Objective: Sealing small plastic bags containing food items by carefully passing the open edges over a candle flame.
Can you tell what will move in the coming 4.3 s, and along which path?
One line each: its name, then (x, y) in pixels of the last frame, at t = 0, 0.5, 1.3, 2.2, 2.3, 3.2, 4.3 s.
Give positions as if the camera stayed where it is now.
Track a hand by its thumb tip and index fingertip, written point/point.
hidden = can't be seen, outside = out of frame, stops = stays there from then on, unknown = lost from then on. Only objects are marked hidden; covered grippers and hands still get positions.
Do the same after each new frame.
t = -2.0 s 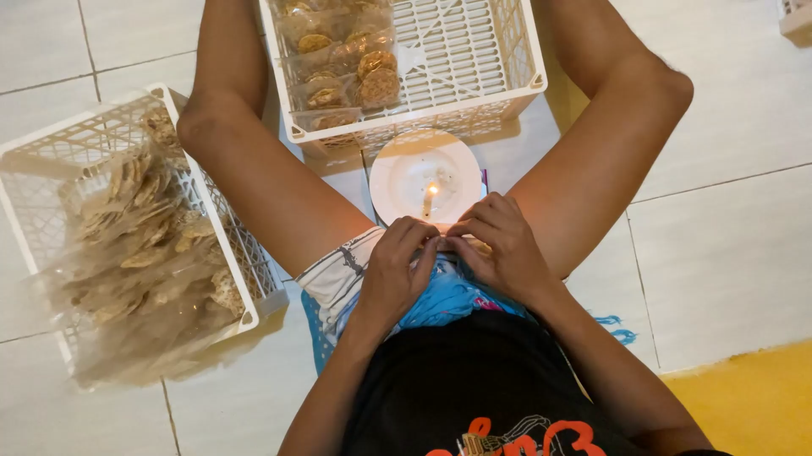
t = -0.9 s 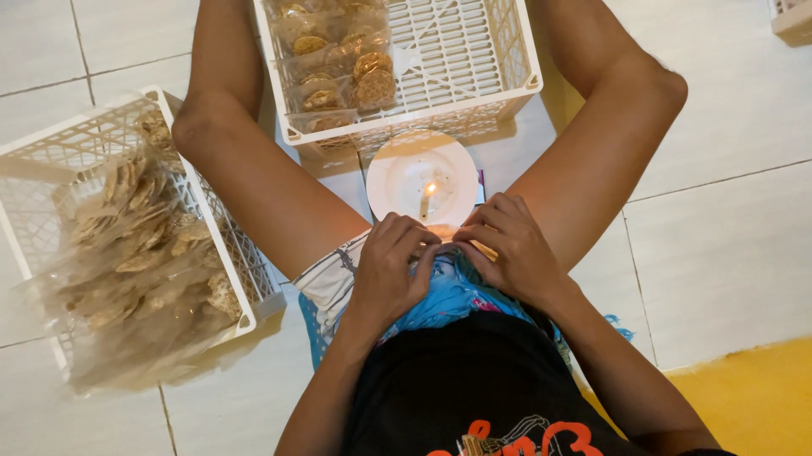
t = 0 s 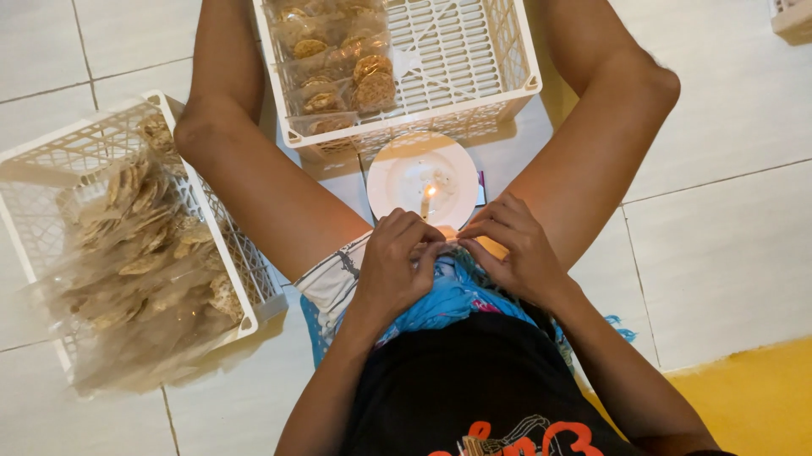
small clear plastic bag of round crackers: (447, 242) (445, 236) (437, 231) (431, 229) (430, 230) (437, 239) (436, 230)
left hand: (442, 241)/(442, 243) (445, 236)/(444, 234) (429, 206)/(427, 207) (417, 211)/(417, 212) (416, 215)/(417, 215) (437, 227)/(431, 228) (427, 213)/(427, 215)
right hand: (460, 239)/(460, 239) (453, 234)/(455, 234) (442, 198)/(443, 205) (429, 201)/(432, 205) (429, 204)/(432, 208) (439, 228)/(441, 218) (446, 201)/(446, 203)

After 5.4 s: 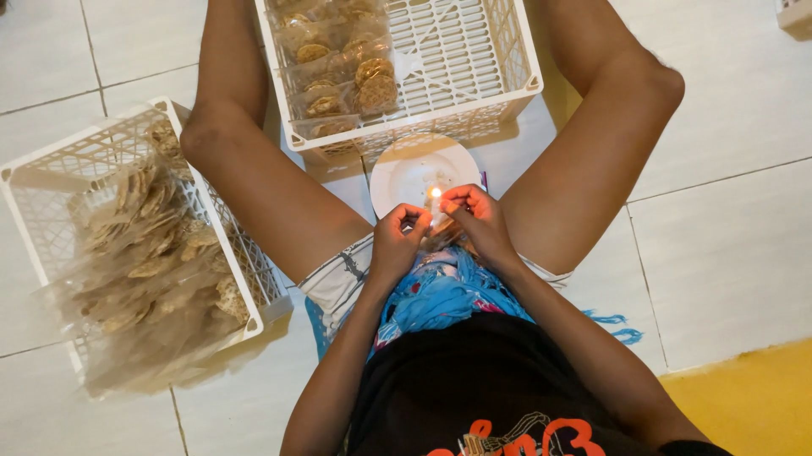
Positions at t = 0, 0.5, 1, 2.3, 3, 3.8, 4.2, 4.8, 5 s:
small clear plastic bag of round crackers: (441, 232) (443, 228) (429, 229) (419, 216) (436, 219) (439, 233) (439, 239) stops
left hand: (428, 217)/(428, 219) (419, 226)/(418, 225) (410, 220)/(405, 214) (393, 197)/(377, 197) (411, 196)/(395, 196) (427, 229)/(427, 222) (431, 237)/(429, 238) (443, 241)/(441, 231) (438, 237)/(436, 238)
right hand: (442, 203)/(444, 202) (456, 195)/(458, 189) (444, 214)/(451, 207) (452, 201)/(465, 188) (471, 211)/(481, 197) (450, 225)/(448, 216) (445, 240)/(445, 222) (446, 240)/(450, 236) (443, 245)/(448, 234)

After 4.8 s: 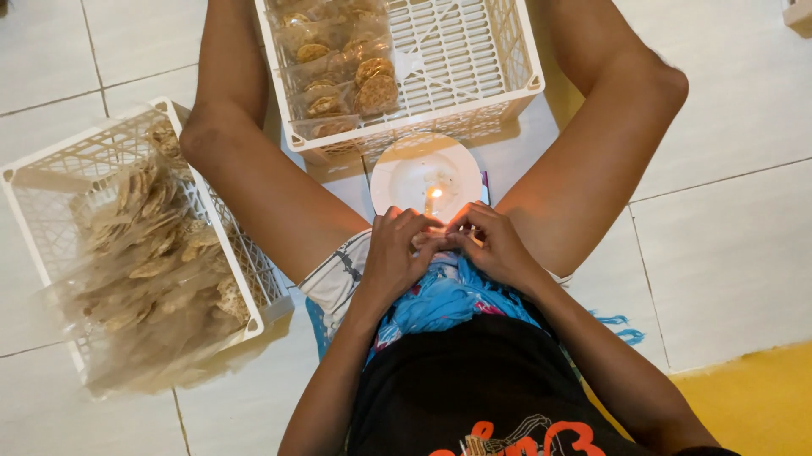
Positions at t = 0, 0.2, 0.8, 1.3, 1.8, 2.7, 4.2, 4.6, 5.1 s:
small clear plastic bag of round crackers: (439, 241) (440, 242) (442, 241) (431, 231) (410, 220) (428, 222) (442, 236) stops
left hand: (443, 241)/(440, 231) (437, 237)/(436, 237) (445, 236)/(440, 234) (412, 225)/(407, 225) (390, 207)/(390, 204) (405, 202)/(405, 204) (428, 239)/(419, 233) (436, 239)/(426, 233) (443, 238)/(435, 237)
right hand: (446, 240)/(450, 236) (443, 245)/(448, 234) (447, 239)/(447, 234) (452, 215)/(450, 219) (440, 204)/(443, 209) (460, 206)/(462, 208) (470, 219)/(472, 224) (468, 222)/(468, 225) (456, 236)/(460, 227)

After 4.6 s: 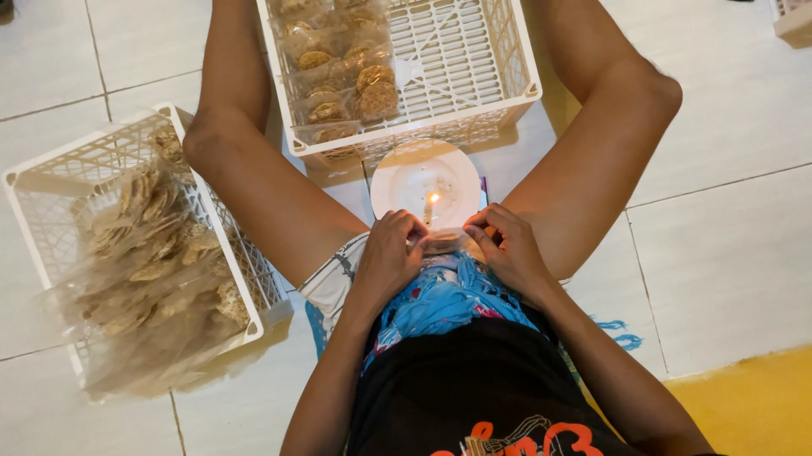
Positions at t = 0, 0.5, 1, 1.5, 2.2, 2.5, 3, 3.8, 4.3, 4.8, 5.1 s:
small clear plastic bag of round crackers: (443, 242) (446, 243) (448, 246) (443, 245) (446, 234) (448, 228) (448, 218) (442, 225) (436, 232) stops
left hand: (434, 243)/(425, 237) (442, 243)/(434, 241) (441, 244)/(437, 242) (439, 238)/(437, 238) (436, 218)/(432, 220) (432, 215)/(432, 216) (428, 211)/(426, 211) (413, 219)/(412, 220) (407, 231)/(405, 231) (404, 238)/(408, 230) (431, 225)/(426, 226)
right hand: (466, 227)/(466, 230) (455, 240)/(458, 231) (453, 245)/(455, 239) (451, 235)/(452, 233) (457, 204)/(458, 209) (457, 193)/(458, 203) (454, 183)/(457, 192) (445, 192)/(447, 200) (434, 205)/(440, 213) (438, 217)/(436, 221) (440, 221)/(437, 222)

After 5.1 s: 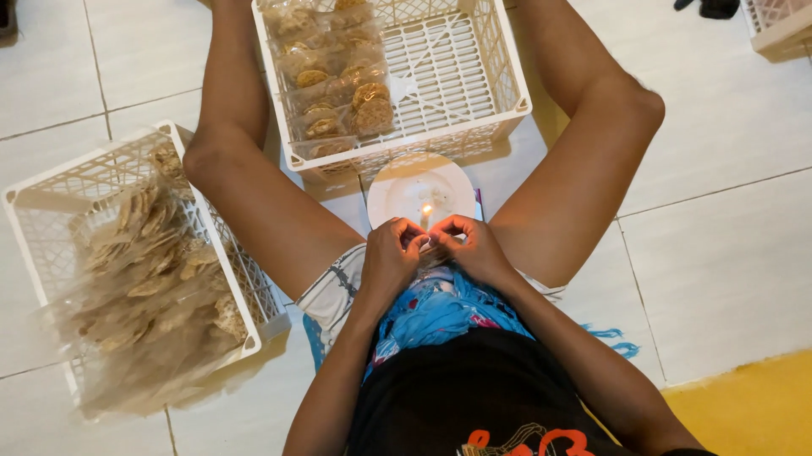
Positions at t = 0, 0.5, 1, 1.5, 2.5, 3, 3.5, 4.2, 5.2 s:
small clear plastic bag of round crackers: (431, 252) (430, 252) (432, 253) (433, 254) (435, 248) (433, 252) (429, 254) (428, 256) (412, 246)
left hand: (427, 240)/(422, 241) (426, 237)/(424, 237) (428, 229)/(426, 233) (425, 230)/(426, 235) (421, 235)/(420, 237) (416, 244)/(415, 246) (423, 234)/(426, 228) (422, 235)/(423, 233) (393, 237)/(389, 240)
right hand: (436, 236)/(433, 237) (431, 240)/(431, 242) (430, 240)/(430, 240) (434, 237)/(430, 238) (435, 218)/(436, 227) (429, 227)/(432, 234) (429, 237)/(429, 243) (423, 241)/(425, 244) (432, 226)/(434, 229)

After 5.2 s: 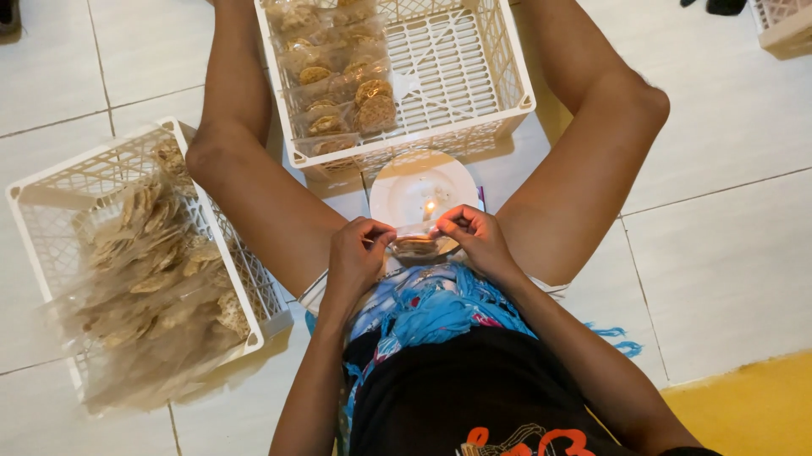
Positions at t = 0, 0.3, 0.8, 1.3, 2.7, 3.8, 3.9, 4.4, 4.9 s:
small clear plastic bag of round crackers: (415, 242) (413, 240) (411, 238) (423, 233) (454, 245) (453, 249) (453, 249) (447, 252) (445, 248)
left hand: (396, 233)/(392, 236) (387, 235)/(388, 230) (384, 229)/(374, 223) (395, 221)/(382, 219) (430, 233)/(411, 234) (440, 249)/(439, 246) (438, 250)/(438, 250) (443, 256)/(443, 237) (437, 248)/(442, 235)
right hand: (436, 222)/(438, 225) (434, 218)/(434, 220) (437, 214)/(440, 213) (451, 208)/(454, 209) (497, 230)/(498, 230) (464, 245)/(464, 240) (462, 247)/(465, 239) (456, 251)/(452, 250) (451, 252)/(452, 246)

